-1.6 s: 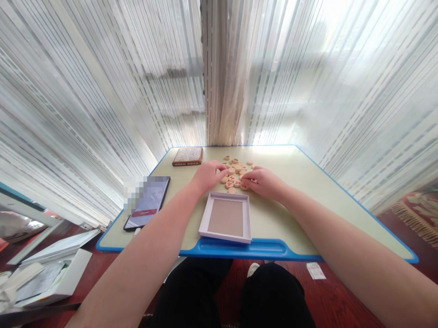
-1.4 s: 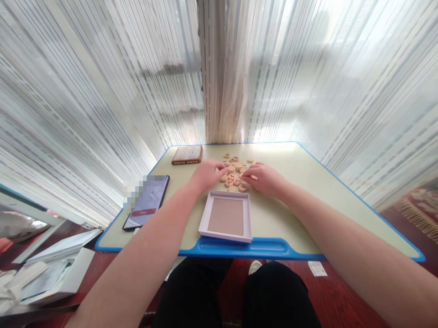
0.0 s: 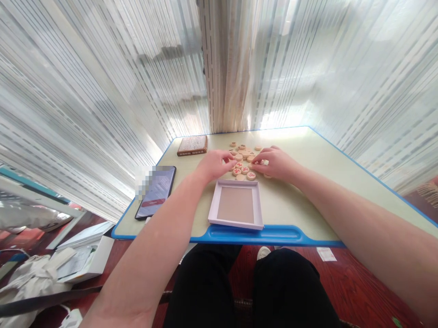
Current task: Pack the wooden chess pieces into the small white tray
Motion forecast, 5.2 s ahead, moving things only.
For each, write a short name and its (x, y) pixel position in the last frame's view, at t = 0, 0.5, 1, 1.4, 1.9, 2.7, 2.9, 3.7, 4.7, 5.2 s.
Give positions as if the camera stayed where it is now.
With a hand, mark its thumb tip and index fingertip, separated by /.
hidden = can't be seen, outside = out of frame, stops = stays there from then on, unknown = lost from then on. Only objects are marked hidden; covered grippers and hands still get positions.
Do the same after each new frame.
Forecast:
left hand: (237, 162)/(234, 162) (233, 161)/(231, 163) (233, 161)/(230, 163) (232, 161)/(229, 164) (232, 162)/(230, 165) (235, 157)/(235, 163) (230, 159)/(232, 160) (223, 158)/(228, 160) (228, 165)/(234, 167) (223, 165)/(233, 168)
right hand: (251, 165)/(252, 164) (254, 159)/(259, 169) (249, 164)/(251, 167) (253, 160)/(258, 171) (254, 160)/(250, 160) (249, 160)/(245, 160) (250, 163)/(245, 164) (250, 166)/(248, 167) (254, 161)/(250, 162) (245, 174)/(241, 176)

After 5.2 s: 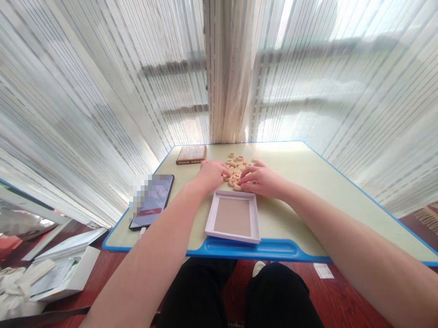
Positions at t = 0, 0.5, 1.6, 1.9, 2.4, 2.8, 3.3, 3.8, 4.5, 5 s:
left hand: (221, 175)/(231, 178) (220, 175)/(229, 179) (229, 171)/(227, 177) (226, 170)/(225, 176) (224, 173)/(226, 175) (225, 176)/(219, 179) (224, 176)/(225, 177) (225, 176)/(226, 179) (222, 173)/(225, 177) (209, 168)/(221, 170)
right hand: (242, 185)/(238, 187) (241, 184)/(238, 187) (244, 180)/(245, 181) (242, 181)/(243, 182) (242, 182)/(244, 183) (241, 178)/(242, 183) (246, 173)/(244, 179) (239, 183)/(242, 185) (246, 182)/(242, 185) (246, 192)/(245, 194)

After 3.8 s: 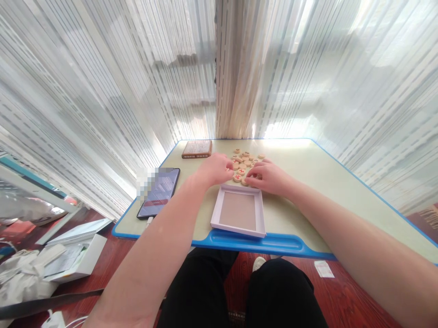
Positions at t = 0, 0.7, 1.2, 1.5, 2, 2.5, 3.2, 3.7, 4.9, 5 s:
small white square tray: (239, 210) (239, 210) (241, 209) (252, 212) (257, 208) (254, 206) (251, 206) (255, 204) stops
left hand: (231, 171)/(232, 174) (228, 168)/(230, 172) (215, 163)/(227, 165) (214, 163)/(225, 165) (220, 165)/(227, 168) (229, 175)/(229, 176) (230, 176)/(230, 174) (235, 177)/(236, 174) (239, 191)/(237, 185) (239, 190)/(237, 185)
right hand: (245, 179)/(247, 181) (252, 178)/(248, 181) (252, 188)/(250, 189) (256, 189)/(251, 191) (258, 185)/(254, 188) (259, 182)/(257, 187) (260, 184)/(255, 187) (256, 179)/(251, 182) stops

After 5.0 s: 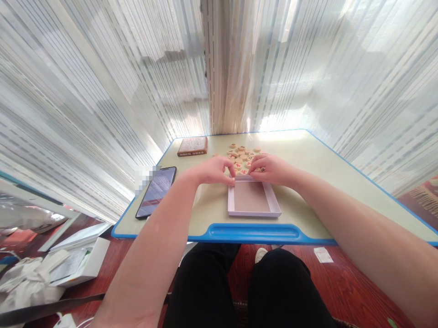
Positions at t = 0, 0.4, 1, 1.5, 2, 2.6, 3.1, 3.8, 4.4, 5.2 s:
small white square tray: (252, 197) (252, 198) (248, 200) (250, 201) (243, 203) stops
left hand: (236, 185)/(234, 179) (235, 186)/(230, 180) (232, 181)/(229, 179) (230, 178)/(231, 180) (227, 162)/(233, 162) (227, 166)/(232, 169) (232, 164)/(231, 167) (230, 162)/(228, 167) (229, 159)/(227, 164) (237, 151)/(239, 160)
right hand: (253, 173)/(248, 177) (244, 178)/(241, 177) (243, 185)/(234, 184) (245, 182)/(233, 182) (245, 164)/(238, 162) (247, 166)/(244, 168) (250, 165)/(243, 164) (260, 162)/(249, 162) (261, 160)/(252, 159) (263, 157)/(259, 157)

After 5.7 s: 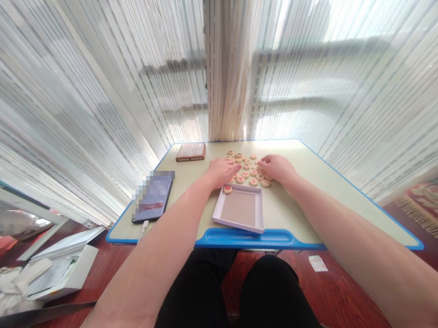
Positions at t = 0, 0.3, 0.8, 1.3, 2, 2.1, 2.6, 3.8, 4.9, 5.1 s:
left hand: (240, 163)/(238, 173) (240, 163)/(237, 173) (241, 162)/(238, 173) (240, 161)/(236, 174) (239, 160)/(232, 173) (239, 161)/(231, 172) (238, 162)/(236, 170) (222, 146)/(223, 161) (215, 161)/(218, 164) (215, 169)/(219, 169)
right hand: (259, 161)/(261, 162) (266, 165)/(267, 167) (267, 174)/(269, 173) (267, 175)/(268, 175) (248, 172)/(245, 170) (246, 171)/(241, 164) (248, 171)/(240, 157) (243, 173)/(241, 171) (245, 170)/(242, 166) (246, 170)/(242, 166)

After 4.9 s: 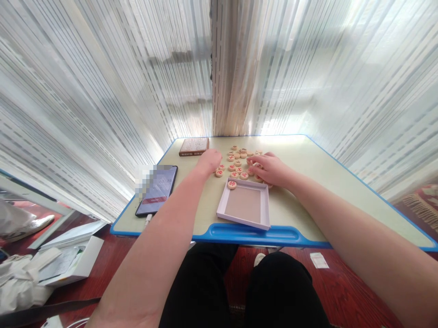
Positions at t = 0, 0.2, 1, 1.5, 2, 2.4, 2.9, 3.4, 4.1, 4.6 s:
small white square tray: (244, 204) (244, 204) (247, 202) (243, 202) (243, 202) (243, 202) (253, 202) stops
round wooden chess piece with red character: (232, 184) (232, 184) (232, 184) (232, 184) (232, 184) (232, 184) (232, 184) (235, 187) (236, 189) (248, 171)
left hand: (218, 156)/(222, 160) (219, 164)/(223, 164) (217, 176)/(222, 167) (221, 174)/(223, 170) (224, 169)/(224, 164) (228, 169)/(227, 165) (230, 170)/(228, 167) (232, 167)/(227, 164) (230, 171)/(228, 167) (233, 175)/(231, 171)
right hand: (250, 166)/(246, 162) (251, 165)/(246, 162) (247, 182)/(244, 182) (236, 177)/(229, 171) (243, 165)/(240, 171) (241, 168)/(238, 173) (250, 180)/(249, 182) (235, 188)/(232, 187) (236, 192)/(233, 188) (247, 170)/(249, 168)

